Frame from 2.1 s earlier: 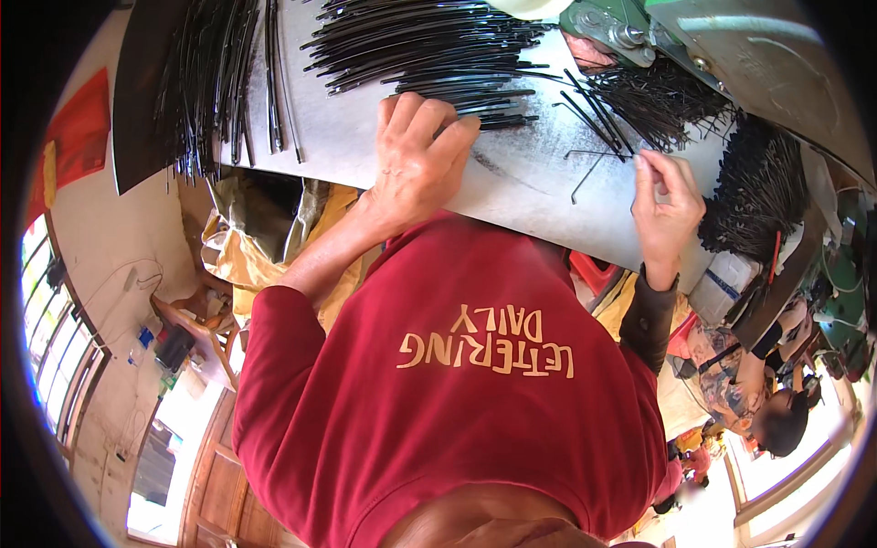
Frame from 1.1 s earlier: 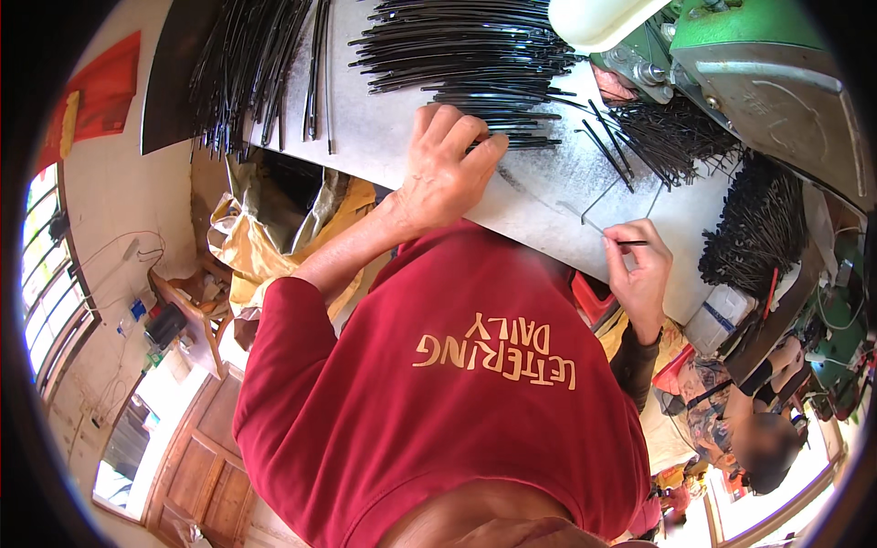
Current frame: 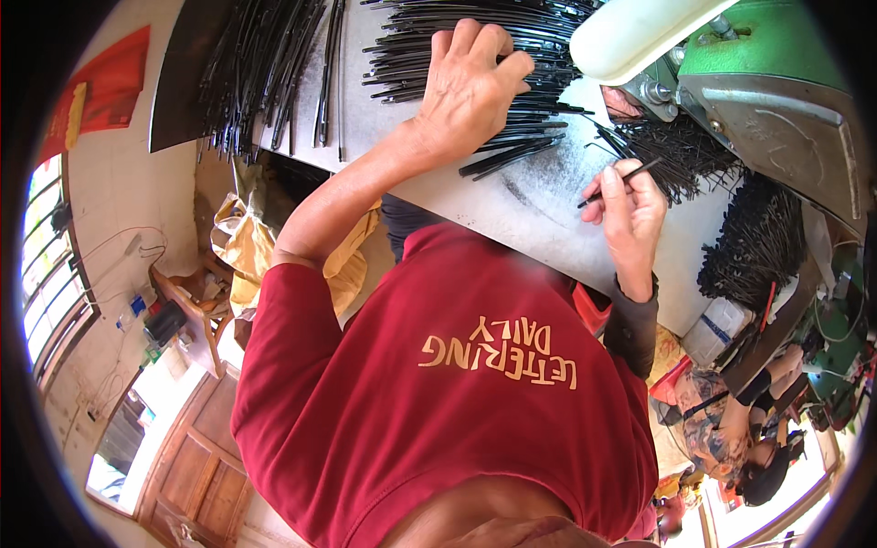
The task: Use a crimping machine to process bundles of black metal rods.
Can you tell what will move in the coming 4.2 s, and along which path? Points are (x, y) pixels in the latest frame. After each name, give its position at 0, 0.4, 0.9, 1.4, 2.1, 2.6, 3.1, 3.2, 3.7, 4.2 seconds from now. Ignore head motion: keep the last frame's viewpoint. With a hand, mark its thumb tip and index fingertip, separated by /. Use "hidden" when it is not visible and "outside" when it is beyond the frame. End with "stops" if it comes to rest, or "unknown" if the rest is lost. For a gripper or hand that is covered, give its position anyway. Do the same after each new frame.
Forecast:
short black metal rod: (619, 182) (594, 173) (613, 172) (633, 156) (645, 149) (656, 151) (626, 116) (626, 110) hidden hidden
long black folding metal rib: hidden hidden hidden hidden hidden hidden (615, 96) (619, 97) (662, 88) (661, 95)
left hand: (517, 83)/(519, 74) (509, 67)/(515, 60) (547, 40)/(565, 15) (616, 95)/(639, 81) (627, 103)/(646, 89) (626, 110)/(653, 90) (576, 111)/(559, 126) (583, 109)/(562, 121) (617, 44)/(629, 55) (622, 49)/(632, 62)
right hand: (603, 173)/(601, 179) (574, 169)/(568, 158) (600, 162)/(595, 146) (618, 145)/(613, 129) (634, 134)/(623, 123) (648, 131)/(634, 125) (652, 111)/(623, 91) (656, 107)/(623, 85) (722, 151)/(709, 129) (722, 147)/(709, 125)

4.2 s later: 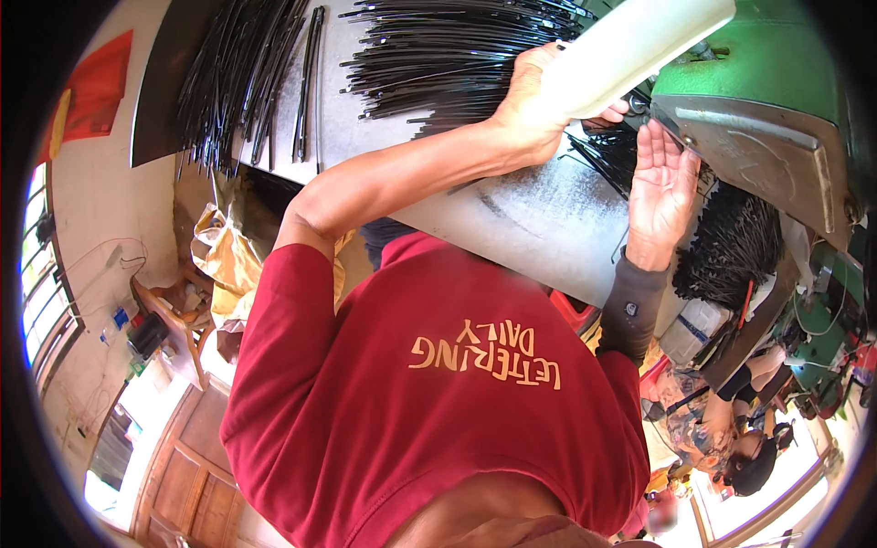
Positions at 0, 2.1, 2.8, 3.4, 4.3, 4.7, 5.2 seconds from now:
short black metal rod: hidden hidden (637, 236) (513, 187) hidden hidden hidden
long black folding metal rib: (636, 107) (648, 116) (635, 186) (539, 171) (522, 180) (524, 175) (530, 170)
thin black wire: hidden hidden hidden (672, 233) (611, 226) (621, 221) (634, 202)
left hand: (598, 63)/(607, 75) (592, 67)/(602, 75) (606, 123)/(617, 127) (597, 111)/(595, 119) (608, 123)/(618, 104) (613, 122)/(624, 107) (620, 122)/(632, 106)
right hand: (696, 156)/(683, 135) (693, 154)/(678, 142) (707, 242)/(712, 230) (621, 142)/(623, 127) (625, 126)/(624, 123) (643, 125)/(632, 124) (651, 123)/(632, 128)

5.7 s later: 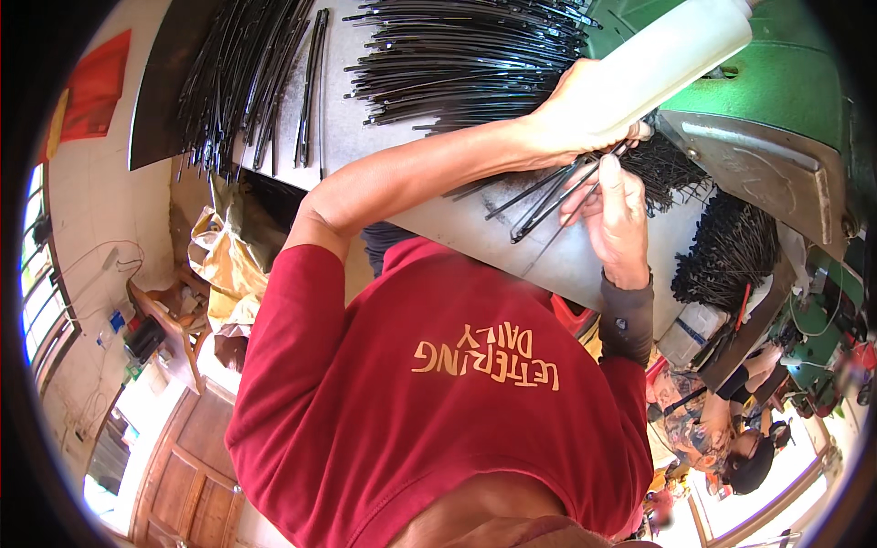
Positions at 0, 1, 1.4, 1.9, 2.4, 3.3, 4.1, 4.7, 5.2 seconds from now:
short black metal rod: hidden hidden hidden hidden (651, 218) hidden (617, 169) (632, 168) (636, 166)
left hand: (653, 130)/(647, 115) (608, 101)/(608, 80) (454, 162)/(452, 146) (490, 195)/(493, 186) (489, 198)/(492, 189) (516, 78)/(527, 67) (597, 110)/(603, 97) (615, 120)/(616, 108) (609, 128)/(612, 112)
right hand: (611, 160)/(575, 184) (602, 188)/(594, 188) (648, 224)/(651, 216) (636, 214)/(639, 213) (651, 240)/(654, 227) (571, 208)/(581, 217) (605, 156)/(605, 144) (622, 150)/(620, 142) (623, 152)/(622, 144)

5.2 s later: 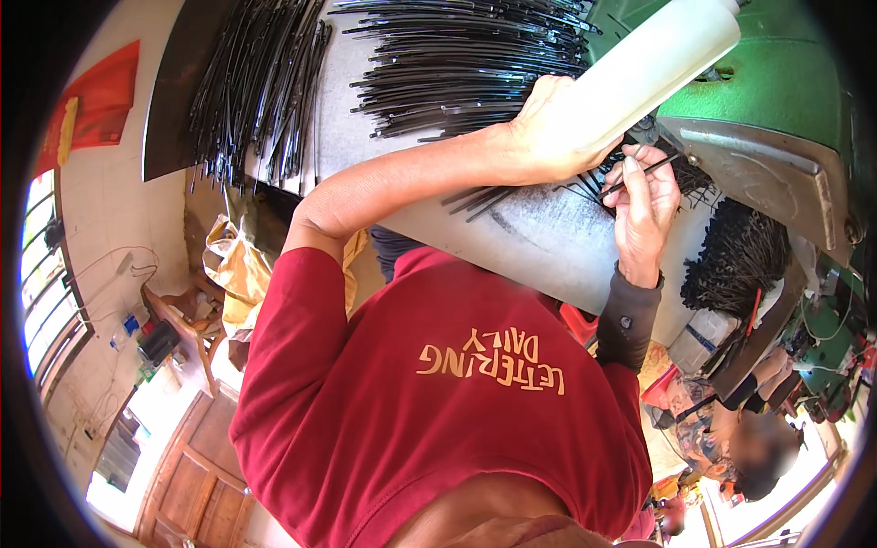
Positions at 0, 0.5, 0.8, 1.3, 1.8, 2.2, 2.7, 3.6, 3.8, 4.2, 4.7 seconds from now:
short black metal rod: (641, 173) (634, 167) (613, 152) hidden hidden hidden (622, 267) hidden hidden hidden hidden
long black folding metal rib: hidden hidden (597, 135) (621, 138) (644, 116) (650, 128) (628, 218) (537, 189) (530, 194) (534, 196) (550, 180)
left hand: (613, 134)/(615, 119) (602, 151)/(635, 114) (563, 139)/(556, 156) (508, 84)/(528, 97) (597, 69)/(610, 81) (611, 78)/(607, 87) (624, 147)/(624, 153) (617, 141)/(617, 133) (609, 134)/(620, 115) (620, 139)/(633, 118) (633, 138)/(641, 120)
right hand: (628, 159)/(626, 150) (630, 161)/(621, 157) (633, 146)/(607, 131) (685, 175)/(665, 151) (697, 170)/(688, 156) (691, 178)/(672, 151) (740, 246)/(744, 240) (631, 142)/(624, 142) (632, 140)/(625, 137) (642, 139)/(629, 138) (654, 142)/(626, 159)

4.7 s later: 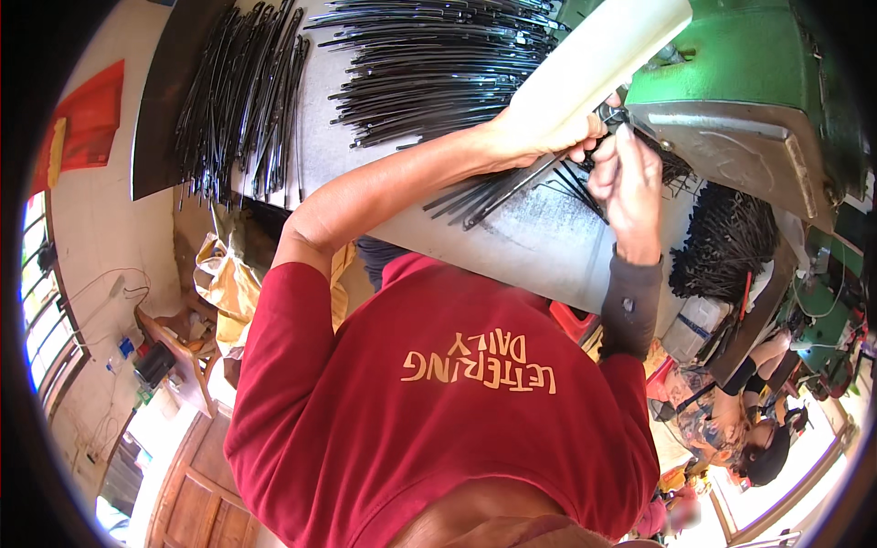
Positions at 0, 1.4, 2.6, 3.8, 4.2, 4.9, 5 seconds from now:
long black folding metal rib: (528, 178) (548, 192) hidden hidden hidden hidden hidden
short black metal rod: hidden hidden (584, 186) (567, 208) (597, 174) (613, 165) (612, 165)
left hand: (607, 131)/(614, 112) (618, 130)/(616, 107) (512, 215)/(503, 194) (480, 25)/(479, 9) (533, 120)/(564, 100) (544, 121)/(592, 98) (544, 121)/(593, 96)
right hand: (629, 133)/(602, 152) (608, 146)/(571, 174) (587, 206)/(593, 201) (558, 204)/(555, 195) (588, 164)/(587, 151) (611, 148)/(607, 138) (609, 147)/(605, 137)

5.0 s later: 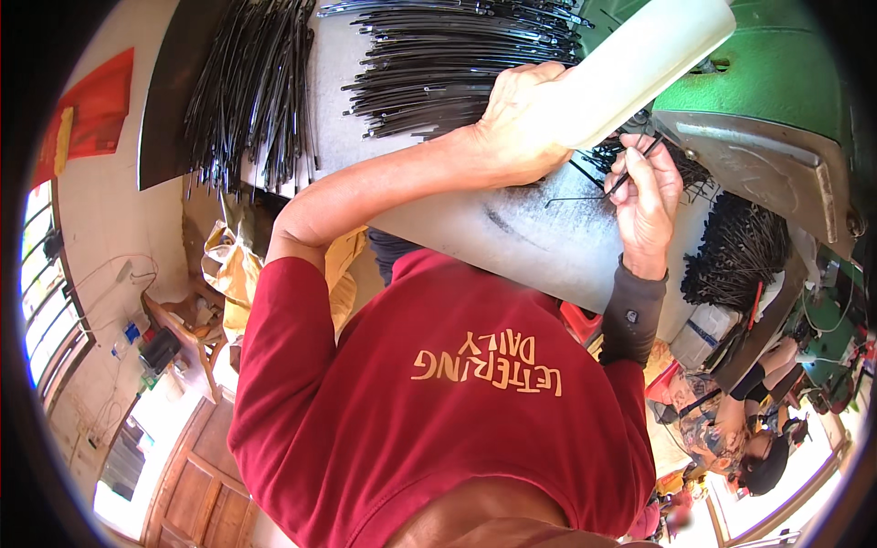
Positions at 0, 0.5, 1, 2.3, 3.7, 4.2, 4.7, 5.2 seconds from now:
short black metal rod: (632, 169) (633, 168) (632, 166) hidden hidden hidden (623, 271) (562, 250)
long black folding metal rib: hidden hidden hidden (543, 129) (649, 123) (632, 119) (623, 224) (578, 217)
left hand: (565, 121)/(616, 98) (579, 130)/(588, 105) (577, 130)/(588, 107) (537, 136)/(524, 157) (590, 73)/(602, 80) (592, 63)/(596, 87) (607, 152)/(604, 166) (606, 145)/(599, 160)
right hand: (630, 150)/(626, 139) (633, 152)/(629, 141) (635, 150)/(628, 138) (626, 130)/(596, 113) (693, 164)/(675, 144) (683, 170)/(657, 142) (742, 279)/(746, 268) (729, 229)/(740, 222)

